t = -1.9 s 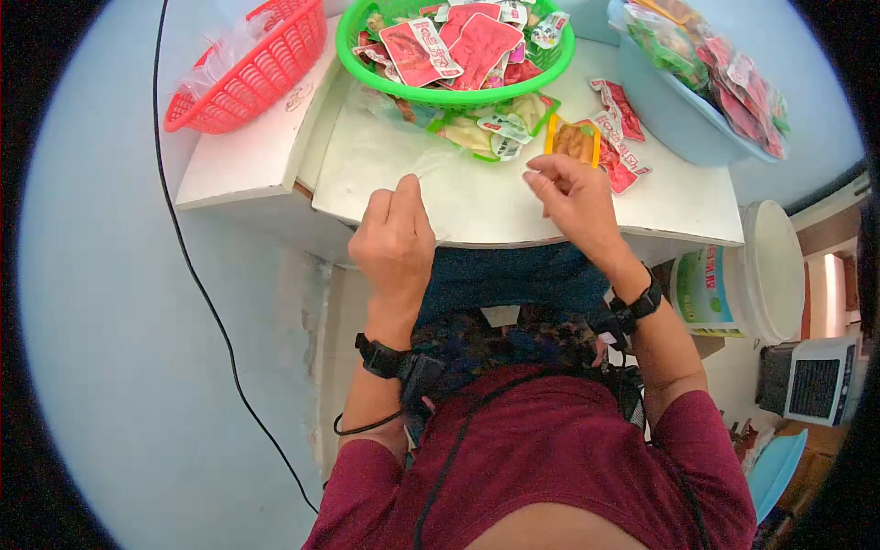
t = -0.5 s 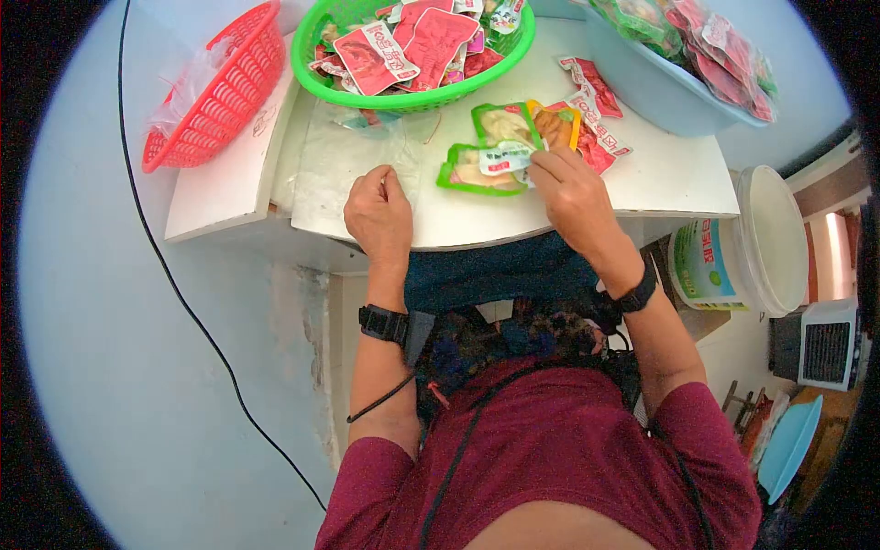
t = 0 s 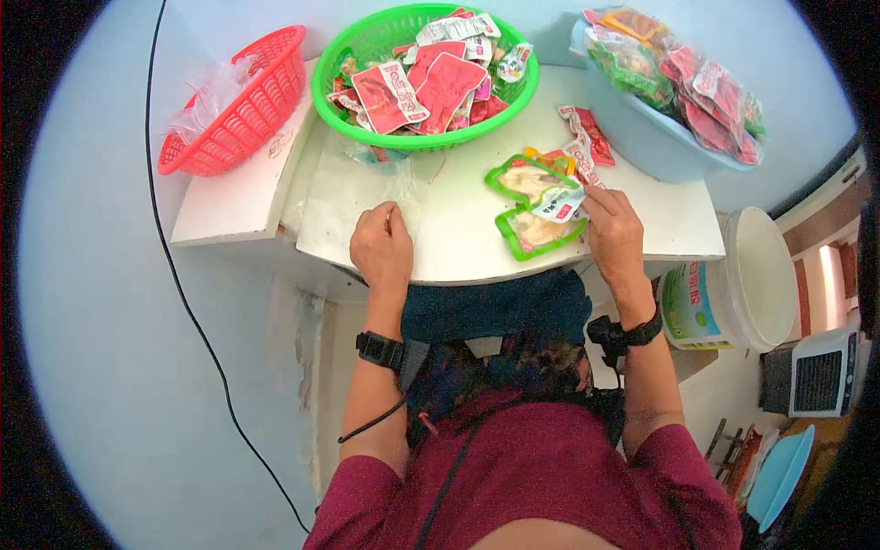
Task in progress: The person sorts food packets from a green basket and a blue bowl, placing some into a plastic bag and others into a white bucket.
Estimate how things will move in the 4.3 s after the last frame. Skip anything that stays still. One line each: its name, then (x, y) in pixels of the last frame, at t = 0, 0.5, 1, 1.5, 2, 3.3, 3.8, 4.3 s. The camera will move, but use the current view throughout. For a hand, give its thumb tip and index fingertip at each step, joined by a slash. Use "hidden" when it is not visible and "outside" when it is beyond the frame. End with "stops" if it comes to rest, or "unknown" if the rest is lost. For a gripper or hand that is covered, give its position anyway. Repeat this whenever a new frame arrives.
clear zip plastic bag: (360, 195) (355, 200) (355, 204) (355, 201) (352, 204) (352, 204) (350, 206) (344, 206)
pair of green-edged food packets: (539, 206) (550, 190) (588, 181) (581, 180) (586, 180) (575, 175) (541, 178) (541, 178)
right hand: (593, 216)/(588, 202) (598, 204)/(597, 192) (642, 201)/(635, 182) (636, 202)/(629, 183) (637, 205)/(630, 186) (600, 175)/(613, 152) (464, 111)/(469, 92) (368, 114)/(344, 107)

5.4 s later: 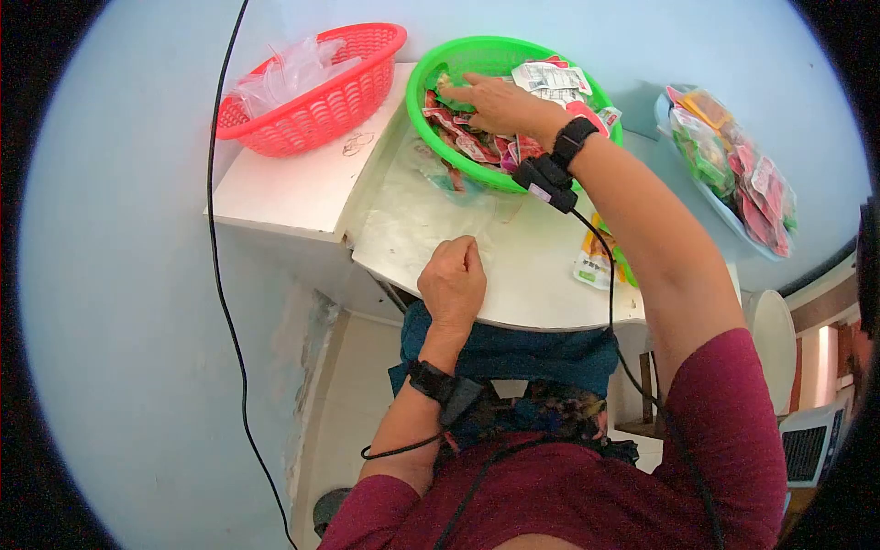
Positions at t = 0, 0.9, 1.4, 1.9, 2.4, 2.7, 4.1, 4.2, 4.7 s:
clear zip plastic bag: (424, 228) (422, 229) (428, 228) (434, 227) (437, 228) (438, 228) (447, 231) (450, 235) (461, 240)
red and white snack packet: (545, 136) (545, 136) (545, 136) (586, 138) (593, 145) (647, 177) (558, 269) (557, 269) (573, 273)
red and white snack packet: hidden hidden hidden (587, 110) (591, 109) (648, 142) (604, 249) (604, 251) (619, 268)
small green and clear snack packet: (452, 92) (478, 66) (511, 83) (511, 83) (511, 83) (511, 83) hidden hidden hidden
left hand: (470, 245)/(470, 241) (470, 243)/(468, 240) (471, 245)/(471, 242) (474, 245)/(470, 241) (474, 246)/(473, 244) (475, 247)/(473, 243) (482, 249)/(478, 241) (486, 256)/(482, 247) (499, 266)/(496, 257)
right hand: (474, 116)/(441, 89) (492, 58)/(494, 50) (568, 84)/(577, 76) (583, 137)/(603, 104) (612, 128)/(617, 125) (667, 183)/(673, 185) (582, 288)/(596, 259) (580, 291)/(594, 260) (592, 289)/(600, 279)

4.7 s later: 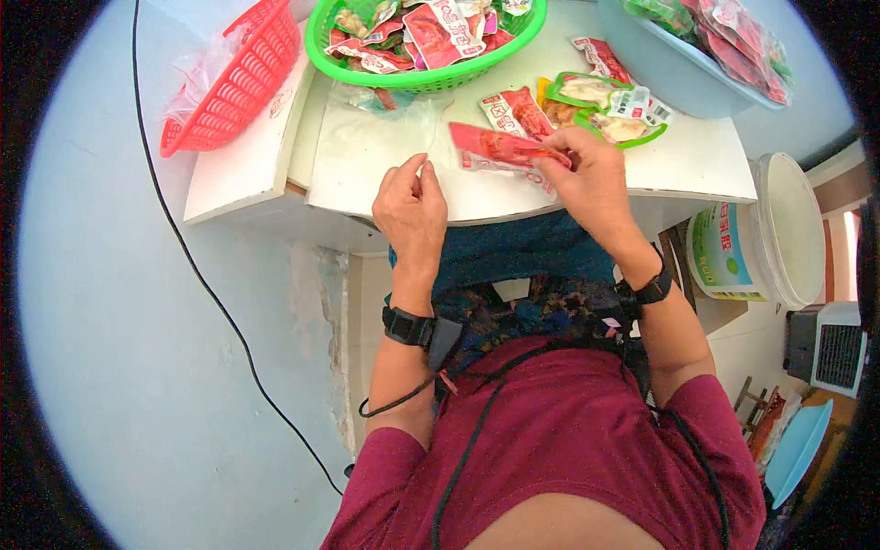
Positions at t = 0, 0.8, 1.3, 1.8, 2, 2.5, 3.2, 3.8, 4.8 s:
clear zip plastic bag: (378, 151) (415, 188) (431, 177) (427, 163) stops
red and white snack packet: (506, 148) (502, 180) (457, 167) (438, 157) (434, 155) (430, 156) (431, 157) (432, 157) (396, 151)
red and white snack packet: (518, 114) (518, 114) (518, 114) (518, 114) (518, 114) (518, 114) (520, 132) (574, 144) (460, 157)
left hand: (428, 165)/(422, 156) (458, 189)/(457, 171) (480, 202)/(482, 185) (477, 203)/(478, 184) (473, 202)/(476, 179) (467, 204)/(466, 179) (467, 205)/(464, 183) (464, 200)/(460, 180) (469, 191)/(469, 175)
right hand: (539, 163)/(547, 150) (545, 166)/(528, 163) (496, 172)/(479, 165) (477, 163)/(471, 151) (472, 162)/(471, 146) (500, 166)/(505, 152) (542, 153)/(559, 122) (609, 126)/(608, 122) (504, 157)/(506, 131)

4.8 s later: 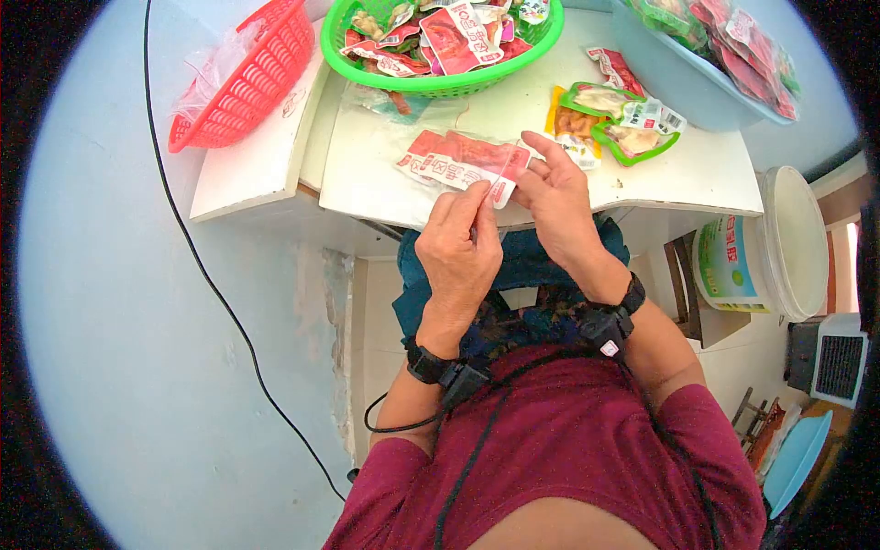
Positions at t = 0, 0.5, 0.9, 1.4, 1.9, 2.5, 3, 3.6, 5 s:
clear zip plastic bag: (440, 168) (443, 168) (443, 170) (439, 171) (434, 169) (423, 165) (423, 174) (424, 176) (430, 177)
red and white snack packet: (419, 157) (413, 165) (414, 169) (413, 170) (404, 171) (391, 170) (386, 172) (385, 174) (371, 175)
red and white snack packet: (481, 165) (457, 159) (450, 161) (448, 160) (432, 155) (416, 149) (406, 152) (405, 154) (403, 162)
red and white snack packet: (461, 37) (461, 37) (461, 37) (461, 37) (461, 37) (461, 37) (453, 38) (514, 52) (421, 199)
left hand: (486, 198)/(487, 183) (489, 199)/(490, 182) (481, 200)/(481, 182) (481, 200)/(482, 184) (487, 203)/(488, 187) (478, 210)/(471, 186) (476, 227)/(463, 228) (473, 219)/(466, 226) (485, 212)/(477, 213)
right hand: (520, 166)/(522, 139) (491, 179)/(517, 126) (511, 198)/(522, 155) (495, 170)/(487, 127) (488, 155)/(486, 149) (501, 153)/(485, 136) (480, 53)/(510, 50) (583, 60)/(578, 71) (485, 198)/(482, 205)

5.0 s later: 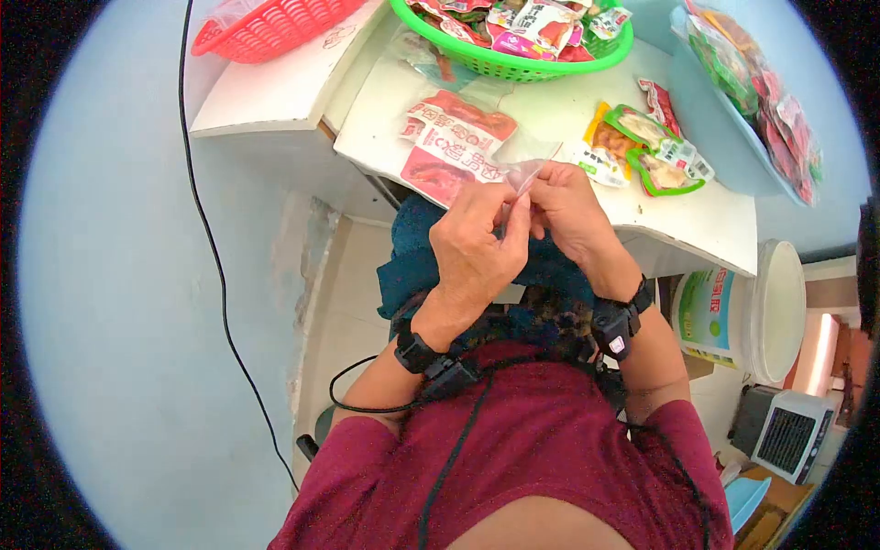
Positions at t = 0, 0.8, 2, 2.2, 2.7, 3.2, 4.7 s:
clear zip plastic bag: (474, 148) (460, 148) (456, 144) (457, 144) (454, 147) (472, 153) (485, 145)
red and white snack packet: (465, 122) (457, 116) (450, 111) (453, 112) (452, 113) (472, 118) (485, 114)
red and white snack packet: (454, 168) (425, 161) (417, 154) (418, 154) (418, 157) (436, 161) (447, 155)
red and white snack packet: hidden hidden hidden (462, 28) outside (617, 149) (537, 161)
left hand: (520, 199)/(512, 198) (507, 193)/(501, 192) (501, 195)/(493, 196) (503, 196)/(495, 197) (501, 194)/(495, 193) (511, 196)/(523, 169) (516, 174)/(510, 179)
right hand: (518, 186)/(513, 192) (537, 171)/(528, 182) (430, 24)/(472, 24) (430, 25)/(468, 22) outside (640, 148)/(631, 116) (580, 160)/(578, 114)

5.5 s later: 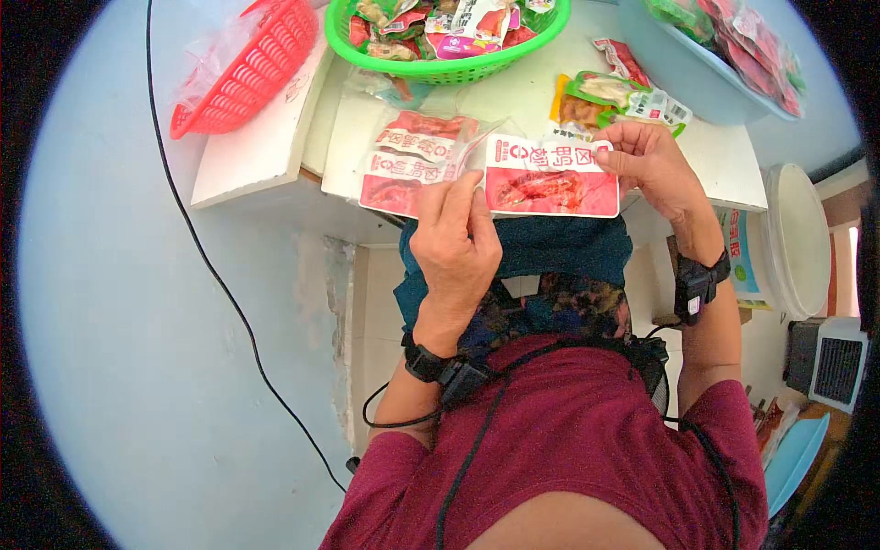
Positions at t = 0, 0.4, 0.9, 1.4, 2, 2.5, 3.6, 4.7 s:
clear zip plastic bag: (429, 165) (434, 164) (421, 164) (420, 166) (430, 165) (440, 168) (417, 136) (517, 114)
red and white snack packet: (399, 183) (397, 185) (365, 185) hidden hidden hidden hidden hidden
red and white snack packet: (551, 176) (508, 174) (433, 182) (405, 180) (393, 184) (402, 187) (395, 193) (483, 166)
left hand: (477, 193)/(477, 173) (487, 195)/(492, 174) (481, 192)/(480, 166) (478, 196)/(475, 168) (485, 209)/(482, 180) (517, 258)/(521, 225) (281, 145)/(276, 133) (374, 109)/(356, 90)
right hand: (597, 153)/(591, 145) (556, 147)/(548, 142) (479, 161)/(477, 161) (461, 176)/(462, 173) (499, 164)/(500, 159) (525, 123)/(509, 103) (499, 13)/(504, 17) (607, 10)/(593, 33)

